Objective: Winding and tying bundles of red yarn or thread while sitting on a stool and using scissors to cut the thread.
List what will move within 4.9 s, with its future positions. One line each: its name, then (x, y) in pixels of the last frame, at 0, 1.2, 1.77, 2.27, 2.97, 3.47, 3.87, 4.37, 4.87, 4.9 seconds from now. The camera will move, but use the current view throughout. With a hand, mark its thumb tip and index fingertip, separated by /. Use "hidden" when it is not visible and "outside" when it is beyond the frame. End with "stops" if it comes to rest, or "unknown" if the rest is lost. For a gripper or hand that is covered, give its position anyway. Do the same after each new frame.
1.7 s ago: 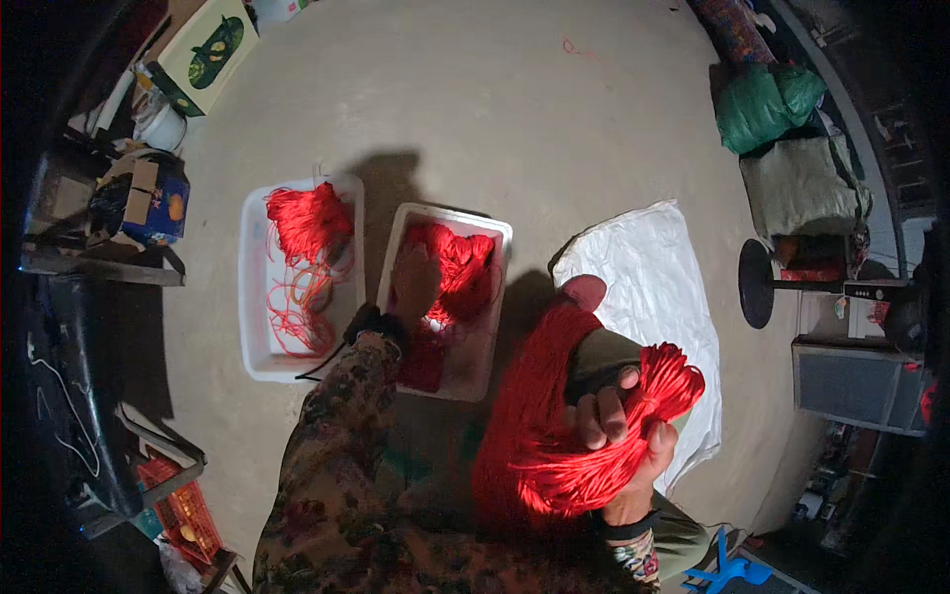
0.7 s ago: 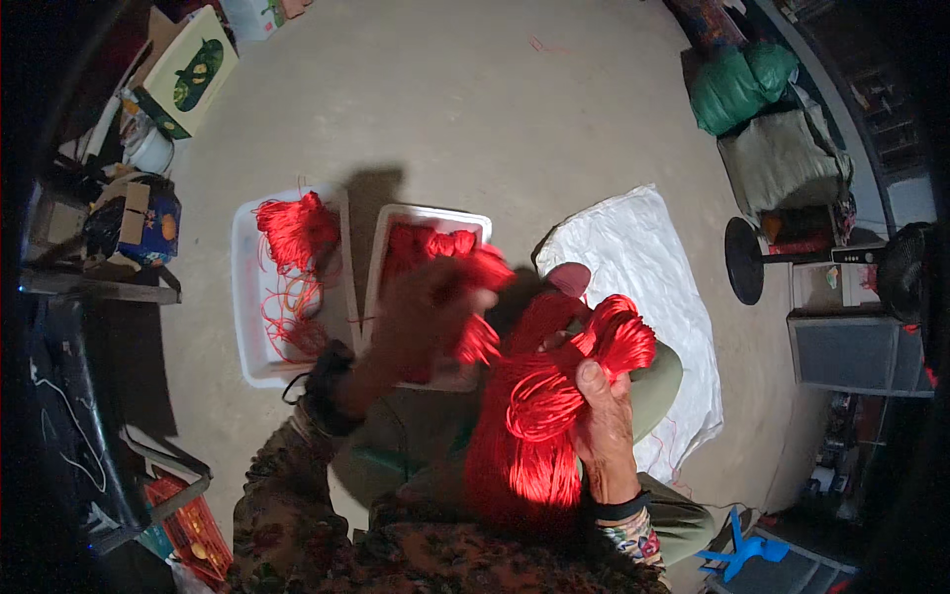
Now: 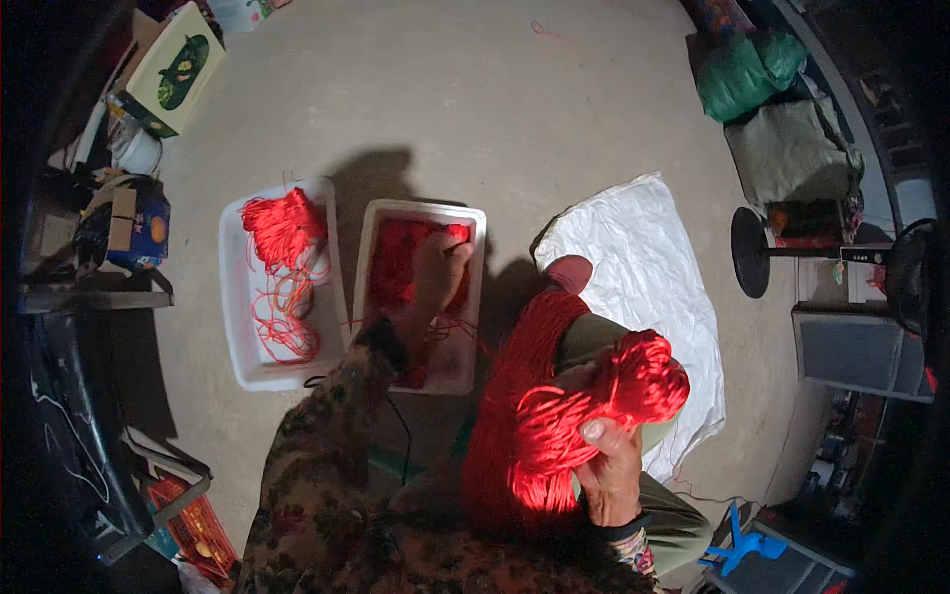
bunch of red yarn bundles: (609, 398) (605, 421) (610, 406) (596, 424) (591, 396) (618, 409) (622, 418) (623, 431) (614, 437) (614, 438)
small red yarn bundle: (453, 260) (584, 397) (605, 371) hidden hidden hidden hidden hidden hidden hidden
small red yarn bundle: hidden hidden hidden (412, 254) (482, 274) (610, 361) (629, 374) hidden hidden hidden
left hand: (463, 247)/(455, 247) (568, 392)/(564, 361) (554, 357)/(557, 333) (432, 258)/(421, 250) (481, 304)/(481, 262) (590, 390)/(588, 358) (564, 350)/(566, 330) (443, 254)/(438, 252) stops
right hand: (581, 433)/(594, 373) (556, 450)/(578, 401) (572, 443)/(596, 392) (545, 474)/(579, 431) (557, 438)/(565, 406) (601, 455)/(609, 373) (643, 458)/(635, 364) (633, 460)/(624, 394) (620, 459)/(612, 401) (621, 459)/(613, 402)

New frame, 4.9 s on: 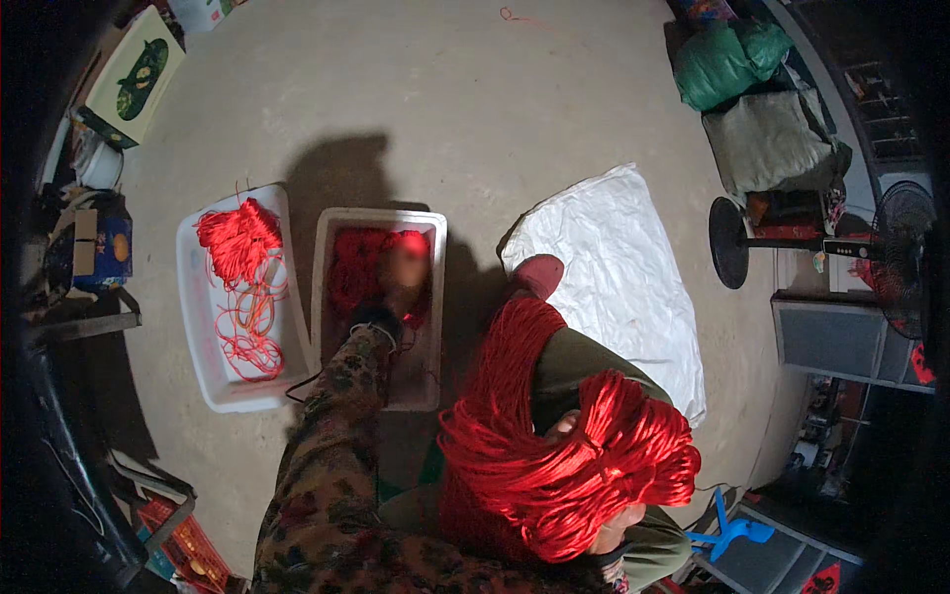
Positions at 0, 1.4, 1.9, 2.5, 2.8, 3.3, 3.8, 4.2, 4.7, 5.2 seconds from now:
bunch of red yarn bundles: (594, 463) (599, 456) (599, 449) (603, 439) (595, 441) stops
left hand: (418, 259)/(410, 253) (433, 264)/(418, 249) (383, 258)/(372, 257) (378, 258)/(367, 258) (386, 278)/(374, 275) (426, 275)/(414, 266) (398, 269)/(395, 257) (394, 278)/(390, 254) (398, 292)/(395, 269) (397, 295)/(394, 273)
right hand: (600, 488)/(594, 422) (601, 488)/(605, 429) (596, 492)/(604, 434) (590, 482)/(597, 438) (619, 472)/(592, 421) (613, 475)/(597, 424) (627, 475)/(601, 430) stops

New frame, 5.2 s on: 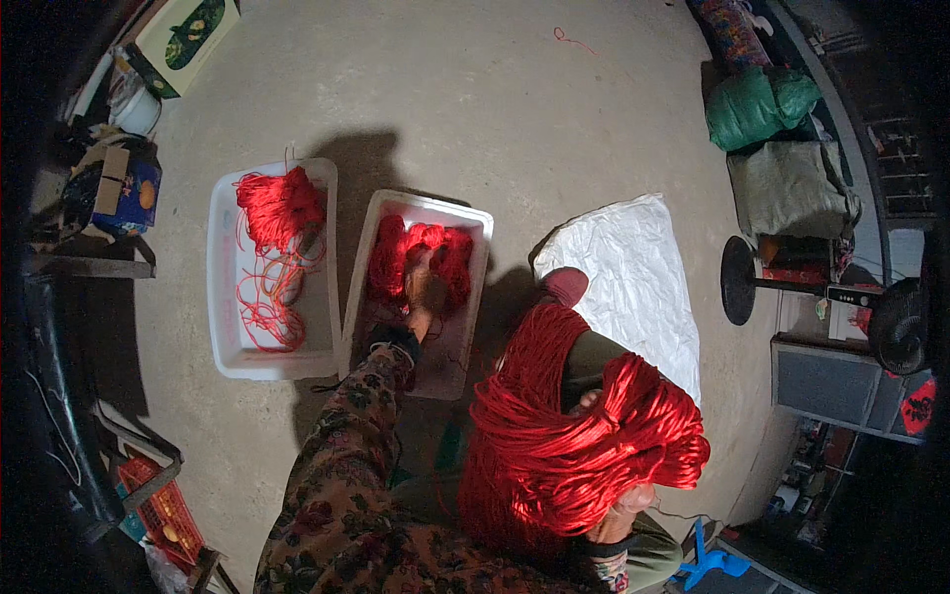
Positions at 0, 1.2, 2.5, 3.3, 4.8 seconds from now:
left hand: (422, 286)/(422, 264) (414, 274)/(412, 255) (408, 264)/(392, 255) (443, 259)/(436, 247) (426, 261)/(418, 250)
right hand: (642, 467)/(615, 432) (631, 469)/(606, 406) (597, 475)/(608, 430) (635, 482)/(608, 412) (643, 483)/(619, 408)

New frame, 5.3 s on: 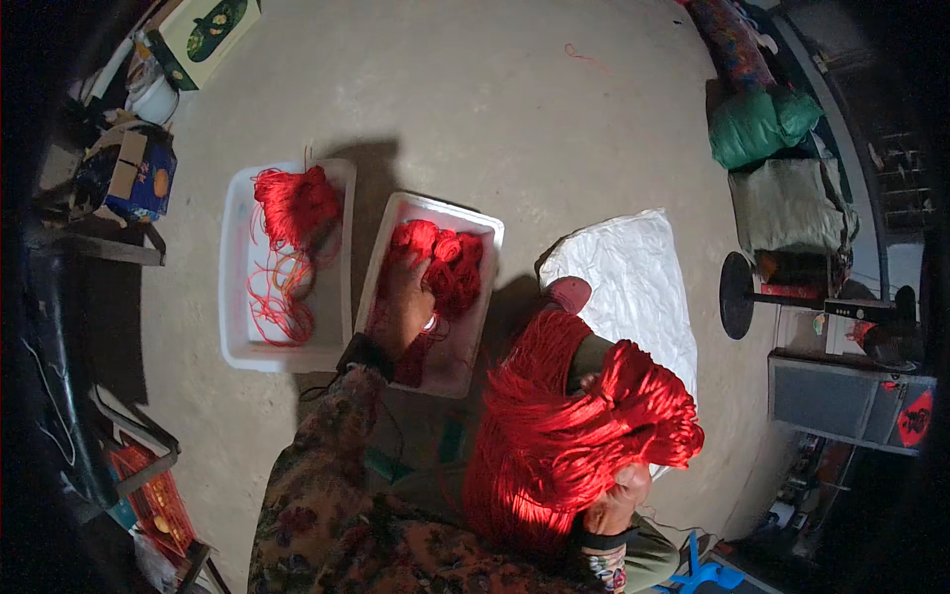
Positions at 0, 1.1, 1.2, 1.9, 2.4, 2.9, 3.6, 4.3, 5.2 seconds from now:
bunch of red yarn bundles: (612, 420) (442, 271) (434, 268) (449, 271) stops
left hand: (420, 286)/(425, 260) (384, 297)/(377, 279) (386, 299)/(379, 281) (386, 284)/(379, 262) (437, 297)/(416, 272) (456, 269)/(447, 240) (454, 310)/(451, 292) (543, 383)/(562, 382) (710, 373)/(689, 367)
right hand: (622, 473)/(621, 403) (439, 247)/(437, 241) (431, 246)/(429, 241) (527, 263)/(514, 242) (729, 368)/(724, 343) (720, 457)/(712, 446) (699, 491)/(691, 482) (687, 535)/(684, 520) (667, 560)/(655, 552)

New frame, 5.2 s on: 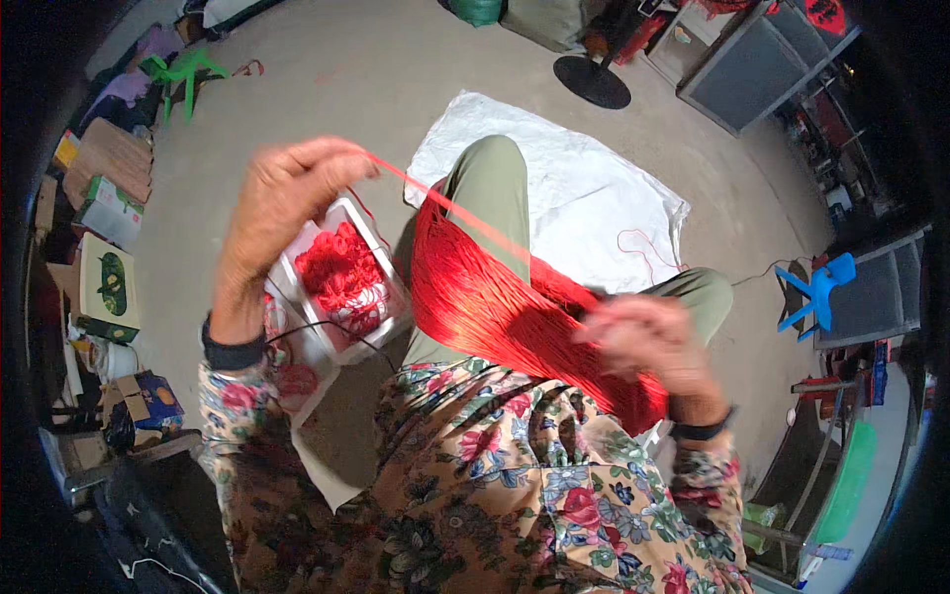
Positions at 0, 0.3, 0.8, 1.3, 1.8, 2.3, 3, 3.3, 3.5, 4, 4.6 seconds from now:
long red yarn strand: (453, 208) (590, 195) (625, 129) (524, 43) (467, 24) (683, 164) (686, 138) (587, 150) (463, 179) (780, 47) (655, 179)
left hand: (366, 161)/(374, 171) (408, 74)/(401, 84) (570, 32)/(561, 18) (453, 38)/(445, 48) outside/(430, 17) outside (584, 101)/(579, 110) (303, 114)/(299, 125) (244, 98)/(241, 112) unknown
right hand: (618, 342)/(600, 341) (749, 360)/(739, 362) (744, 192)/(729, 190) unknown

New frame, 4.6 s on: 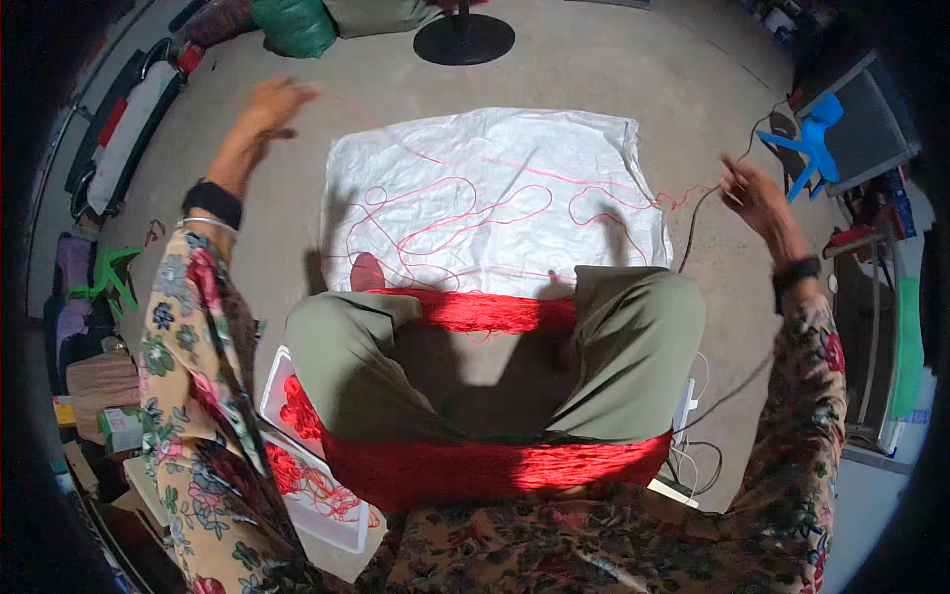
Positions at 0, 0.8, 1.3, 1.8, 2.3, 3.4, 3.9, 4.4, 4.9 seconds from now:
long red yarn strand: (490, 166) (356, 258) (358, 99) (477, 154) (438, 134) (482, 170) (480, 195) (386, 249) (372, 146)
left hand: (308, 84)/(304, 85) (155, 343)/(161, 351) (214, 8)/outside (338, 78)/(326, 72) (245, 224)/(246, 234) (180, 127)/(178, 131) (447, 119)/(465, 125) (179, 318)/(190, 331) (143, 31)/(183, 16)
right hand: (737, 161)/(723, 157) (624, 117)/(619, 115) (594, 249)/(561, 272) (703, 152)/(694, 160) (655, 66)/(645, 63) (768, 256)/(765, 268) (531, 30)/(518, 31) (607, 110)/(604, 119) (604, 217)/(574, 235)

